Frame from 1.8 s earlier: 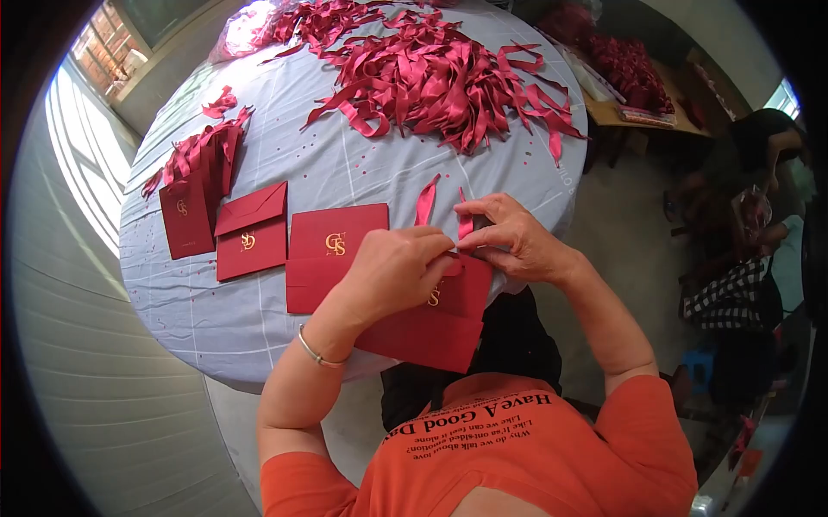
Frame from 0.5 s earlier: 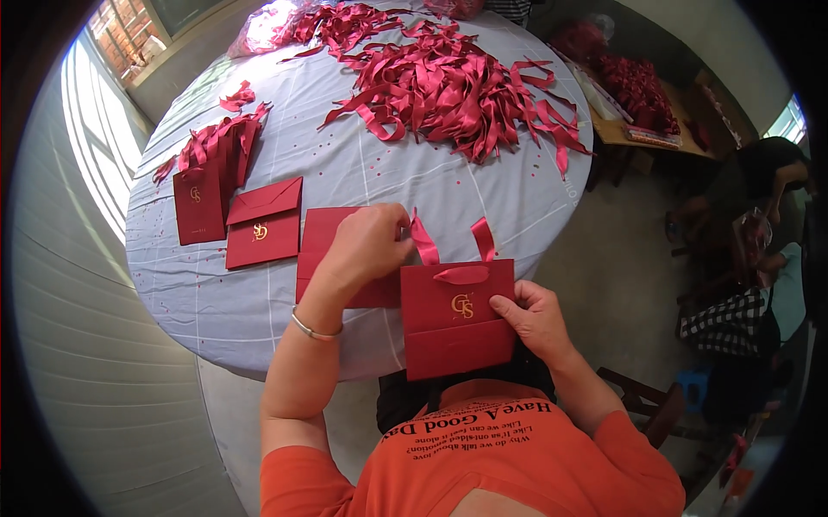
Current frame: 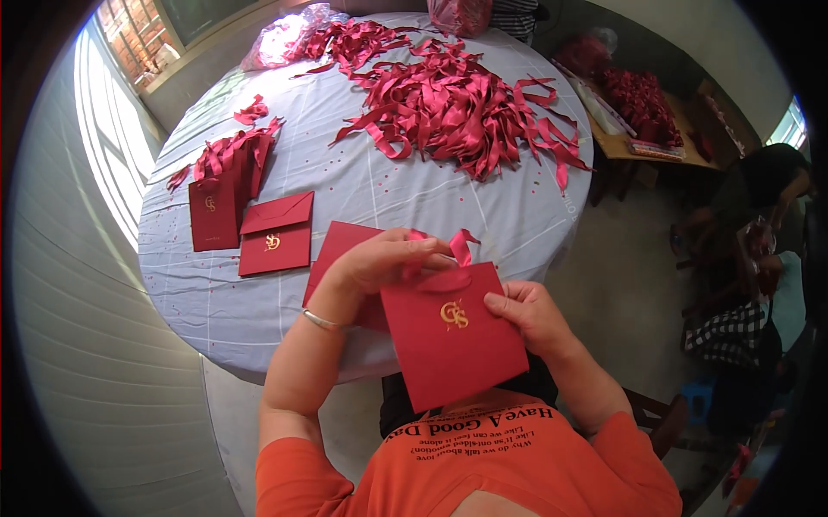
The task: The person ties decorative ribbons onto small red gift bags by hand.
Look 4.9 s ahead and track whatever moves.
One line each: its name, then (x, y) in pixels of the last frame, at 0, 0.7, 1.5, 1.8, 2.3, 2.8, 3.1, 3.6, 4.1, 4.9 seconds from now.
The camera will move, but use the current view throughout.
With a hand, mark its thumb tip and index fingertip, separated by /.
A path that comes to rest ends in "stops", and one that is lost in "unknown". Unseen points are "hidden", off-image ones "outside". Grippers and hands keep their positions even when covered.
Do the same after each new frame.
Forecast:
red gift bag with gold logo: (454, 335) (450, 340) (463, 335) (466, 325) (470, 309) (432, 227) (457, 237) (440, 252) (443, 256) (438, 281)
pink satin ribbon: (442, 279) (434, 294) (447, 289) (445, 292) (442, 259) (428, 218) (421, 195) (405, 200) (406, 202) (417, 215)
pink satin ribbon: hidden hidden hidden hidden hidden hidden hidden hidden (470, 176) (475, 195)
left hand: (431, 243)/(446, 254) (438, 223)/(445, 206) (413, 212)/(412, 199) (413, 208)/(417, 195) (388, 213)/(386, 194) (351, 186)/(381, 189) (419, 214)/(417, 223) (419, 236)/(416, 224) (422, 232)/(419, 217) (432, 238)/(431, 227)

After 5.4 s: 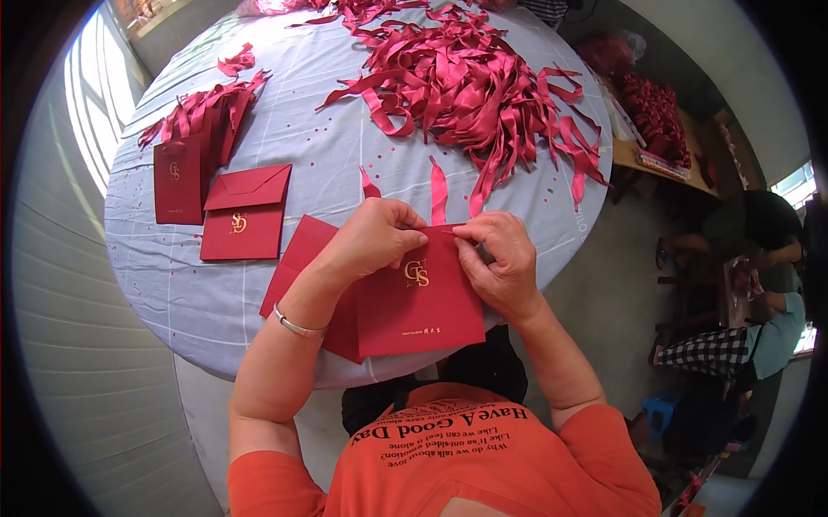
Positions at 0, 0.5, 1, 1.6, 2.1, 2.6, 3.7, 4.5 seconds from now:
red gift bag with gold logo: (418, 291) (418, 292) (418, 290) (418, 283) (414, 297) (410, 314) stops
pink satin ribbon: (437, 204) (439, 206) (439, 199) (437, 192) (390, 197) (398, 206) (402, 211) (404, 211)
pink satin ribbon: (480, 196) (483, 197) (483, 190) (479, 189) (469, 240) (453, 245) (457, 237) (462, 234)
left hand: (425, 238)/(423, 236) (425, 237)/(423, 235) (428, 236)/(427, 231) (423, 231)/(419, 226) (435, 252)/(427, 237) (432, 268)/(428, 260) (437, 268)/(437, 257) (439, 268)/(438, 257)
right hand: (464, 240)/(464, 229) (460, 248)/(461, 243) (444, 242)/(446, 245) (435, 233)/(440, 232) (442, 231)/(434, 231) (441, 225)/(430, 207) (460, 206)/(480, 214) (454, 172)/(479, 185)

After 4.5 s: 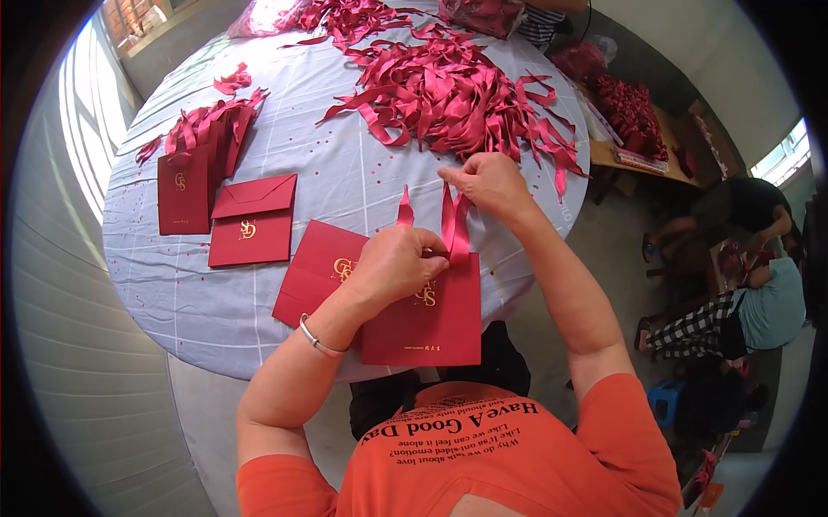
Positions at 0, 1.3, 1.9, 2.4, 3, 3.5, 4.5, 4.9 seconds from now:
red gift bag with gold logo: (422, 308) (422, 307) (422, 305) (421, 306) (420, 305) (412, 303) (434, 298) (437, 290)
pink satin ribbon: (405, 212) (405, 210) (403, 208) (404, 211) (404, 210) (395, 205) (425, 207) (440, 204)
pink satin ribbon: (458, 233) (480, 284) (473, 282) (452, 234) (452, 230) (459, 258) (462, 271) (474, 265)
left hand: (441, 262)/(438, 253) (445, 262)/(445, 251) (435, 255)/(434, 246) (437, 261)/(432, 251) (431, 259)/(430, 258) (416, 252)/(418, 234) (410, 240)/(417, 232) (394, 243)/(401, 239)
right hand: (448, 176)/(471, 187) (537, 296)/(525, 279) (482, 248)/(484, 239) (438, 190)/(448, 180) (453, 181)/(467, 180) (466, 219)/(464, 214) (442, 241)/(439, 230) (454, 237)/(453, 228)

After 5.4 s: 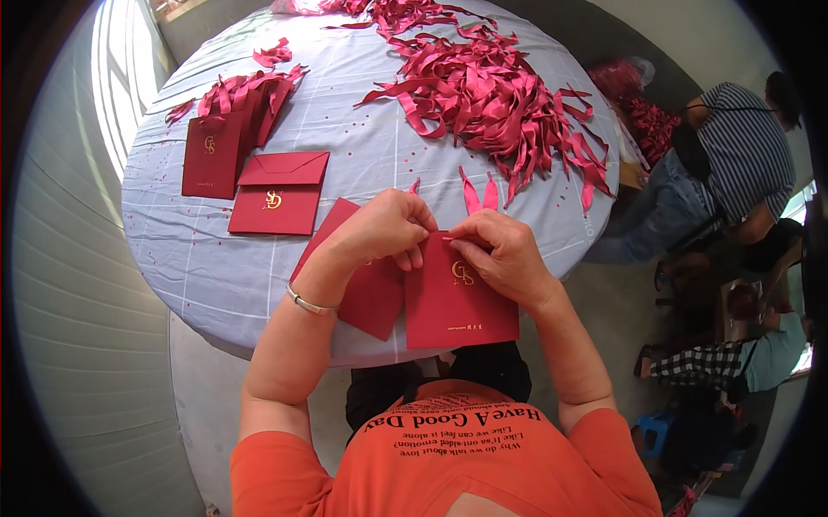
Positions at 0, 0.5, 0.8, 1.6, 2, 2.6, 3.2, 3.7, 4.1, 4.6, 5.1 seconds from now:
red gift bag with gold logo: (461, 288) (461, 288) (468, 295) (475, 296) (475, 295) (480, 305) (477, 310) (478, 324) (473, 316) (491, 240) (226, 107)
pink satin ribbon: (484, 240) (482, 237) (487, 234) (493, 226) (490, 227) (495, 270) (494, 291) (489, 271) (483, 270) (497, 188) (240, 63)
left hand: (423, 233)/(429, 235) (423, 232)/(427, 236) (430, 237)/(435, 241) (435, 242)/(445, 250) (438, 245)/(443, 250) (451, 255)/(454, 255) (453, 270)/(455, 256) (456, 279)/(464, 272) (453, 272)/(454, 259) (449, 199)/(438, 179) (408, 186)/(410, 174)
right hand: (460, 240)/(460, 232) (456, 252)/(456, 242) (462, 260)/(458, 250) (459, 257)/(463, 255) (450, 255)/(457, 252) (463, 232)/(459, 227) (455, 256)/(446, 241) (466, 218)/(468, 197) (510, 204)/(527, 199) (545, 184)/(551, 190) (273, 57)/(280, 64)

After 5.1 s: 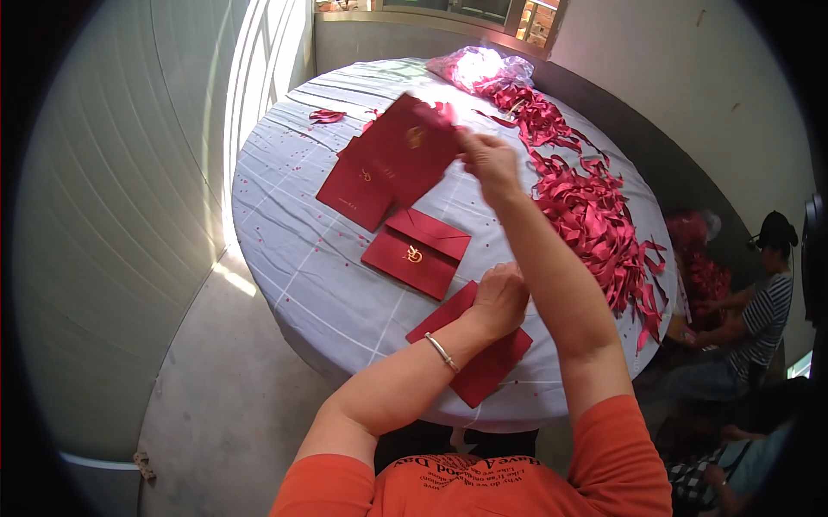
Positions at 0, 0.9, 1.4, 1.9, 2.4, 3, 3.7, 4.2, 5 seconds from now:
red gift bag with gold logo: (405, 149) (338, 195) stops
red gift bag with gold logo: (417, 252) (494, 199) (575, 288) (564, 313) (546, 345) (534, 362) (534, 377) (537, 379) (526, 384)
pink satin ribbon: (435, 119) (354, 166) stops
pink satin ribbon: hidden hidden hidden hidden (589, 273) (558, 274) (597, 323) (605, 325) (605, 339)
left hand: (521, 289)/(526, 280) (537, 309)/(529, 297) (547, 273)/(551, 261) (529, 293)/(533, 292) (527, 310)/(522, 307) (524, 316)/(527, 313) (528, 332)/(523, 329) (537, 340)/(537, 338) (534, 349)/(531, 345)
right hand: (462, 131)/(461, 138) (509, 203)/(509, 200) (583, 296)/(593, 263) (577, 323)/(588, 295) (575, 284)/(578, 279) (582, 297)/(579, 292) (546, 283)/(550, 280) (568, 348)/(569, 341) (565, 363)/(567, 356)

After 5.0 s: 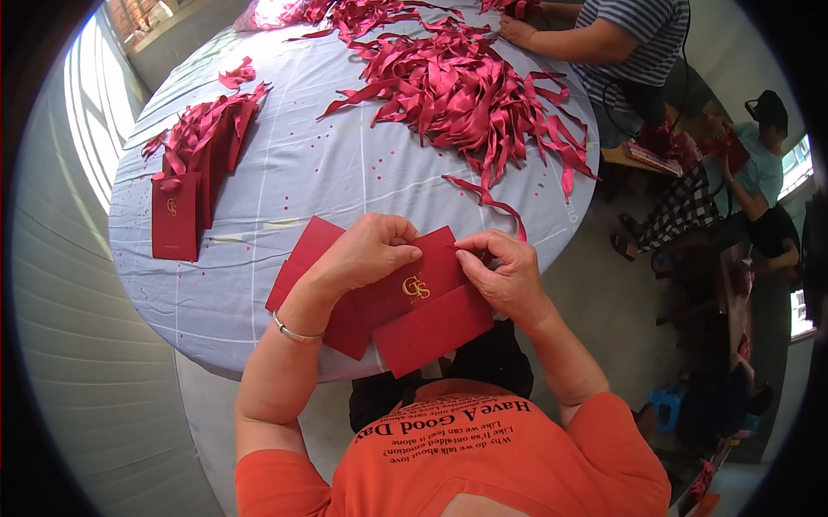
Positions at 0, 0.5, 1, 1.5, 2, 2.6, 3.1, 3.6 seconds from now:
red gift bag with gold logo: (422, 301) (422, 305) (422, 308) (421, 306) (426, 309) (429, 318) (429, 319) (427, 310)
pink satin ribbon: (502, 207) (506, 208) (504, 207) (506, 210) (474, 189) (508, 268) (462, 256) (461, 243)
left hand: (418, 254)/(417, 250) (415, 257)/(427, 248) (412, 257)/(426, 249) (415, 255)/(425, 251) (419, 255)/(426, 249) (432, 271)/(433, 258) (430, 270)/(430, 257) (417, 261)/(421, 249)
right hand: (462, 255)/(460, 246) (462, 256)/(462, 248) (453, 258)/(454, 251) (446, 261)/(453, 260) (440, 238)/(443, 233) (450, 259)/(424, 254) (432, 195)/(426, 181) (465, 205)/(482, 216)

